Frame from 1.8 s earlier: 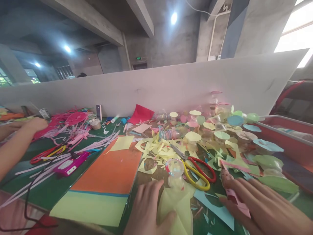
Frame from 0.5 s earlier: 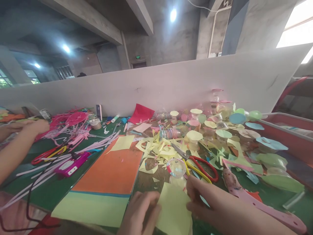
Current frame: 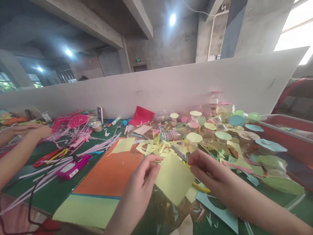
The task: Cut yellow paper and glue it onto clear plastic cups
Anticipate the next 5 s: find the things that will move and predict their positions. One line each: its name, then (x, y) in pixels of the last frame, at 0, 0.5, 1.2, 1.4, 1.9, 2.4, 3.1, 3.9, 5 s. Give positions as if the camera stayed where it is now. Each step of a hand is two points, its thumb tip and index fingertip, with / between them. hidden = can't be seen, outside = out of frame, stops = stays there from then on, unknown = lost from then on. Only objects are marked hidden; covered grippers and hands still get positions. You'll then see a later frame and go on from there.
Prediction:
yellow paper piece: (174, 177) (174, 163) (175, 168) (175, 168) (169, 172) (168, 174) (169, 173) (176, 170) (168, 158)
left hand: (158, 165)/(159, 165) (162, 152)/(163, 152) (163, 158)/(165, 160) (163, 158)/(165, 160) (157, 155)/(162, 158) (145, 148)/(152, 152) (145, 149)/(151, 153) (149, 150)/(154, 154) (162, 156)/(157, 144)
right hand: (191, 167)/(193, 174) (189, 155)/(189, 159) (191, 165)/(187, 168) (192, 160)/(187, 163) (168, 187)/(162, 165) (167, 192)/(162, 163) (168, 194)/(162, 164) (197, 162)/(191, 133) (197, 159)/(199, 166)

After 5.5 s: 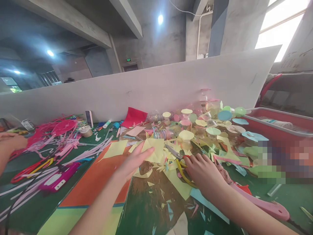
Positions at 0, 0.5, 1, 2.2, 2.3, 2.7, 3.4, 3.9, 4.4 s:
yellow paper piece: (154, 150) (148, 146) (140, 141) (146, 146) (147, 147) (147, 151) (147, 152) (149, 153) (150, 154)
right hand: (194, 169)/(189, 165) (197, 170)/(185, 161) (181, 161)/(183, 156) (173, 172)/(181, 167) (173, 172)/(180, 167) (173, 175)/(180, 167) (172, 173)/(180, 169) stops

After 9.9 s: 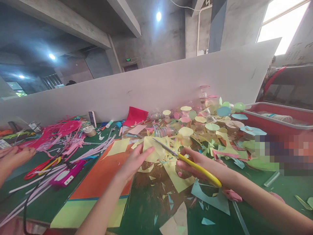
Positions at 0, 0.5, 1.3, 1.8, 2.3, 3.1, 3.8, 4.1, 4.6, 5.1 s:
left hand: (153, 147)/(154, 142) (157, 151)/(159, 145) (156, 151)/(157, 140) (155, 152)/(156, 143) (155, 150)/(157, 145) (158, 153)/(158, 147) (155, 151)/(158, 147) (155, 150)/(158, 148) (157, 153)/(159, 149) (156, 148)/(155, 141)

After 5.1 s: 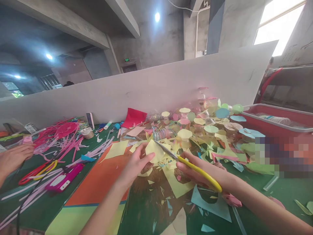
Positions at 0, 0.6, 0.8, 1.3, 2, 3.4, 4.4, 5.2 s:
yellow paper piece: (155, 152) (155, 154) (155, 154) (154, 154) (153, 152) (154, 153) (155, 152) (164, 141)
scissors with red and yellow handles: (183, 161) (184, 163) (183, 164) (182, 164) (182, 162) (183, 163) (183, 162) (187, 152)
left hand: (155, 152)/(154, 144) (154, 153)/(155, 148) (153, 151)/(155, 147) (155, 156)/(156, 147) (151, 153)/(154, 146) (153, 153)/(154, 144) (154, 152)/(156, 144) (163, 139)/(163, 133)
right hand: (176, 167)/(181, 167) (176, 169)/(178, 168) (174, 166)/(180, 168) (176, 166)/(180, 167) (171, 171)/(181, 166) (173, 166)/(182, 168) (175, 164)/(183, 167) (178, 153)/(186, 158)

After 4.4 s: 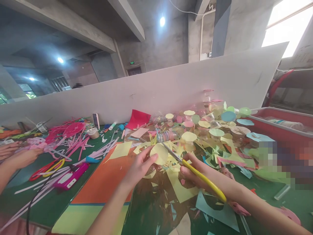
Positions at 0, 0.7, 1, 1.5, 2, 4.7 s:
yellow paper piece: (159, 154) (168, 143) (166, 145) (166, 144) (166, 144) (158, 146)
scissors with red and yellow handles: (187, 165) (191, 155) (191, 157) (191, 158) (191, 158) (195, 161)
left hand: (158, 154)/(160, 146) (167, 141)/(167, 135) (167, 143)/(165, 138) (166, 144)/(165, 137) (166, 144)/(166, 139) (156, 143)/(161, 142)
right hand: (179, 167)/(187, 171) (182, 156)/(190, 161) (181, 157)/(190, 162) (182, 158)/(189, 160) (181, 157)/(190, 162) (192, 152)/(194, 170)

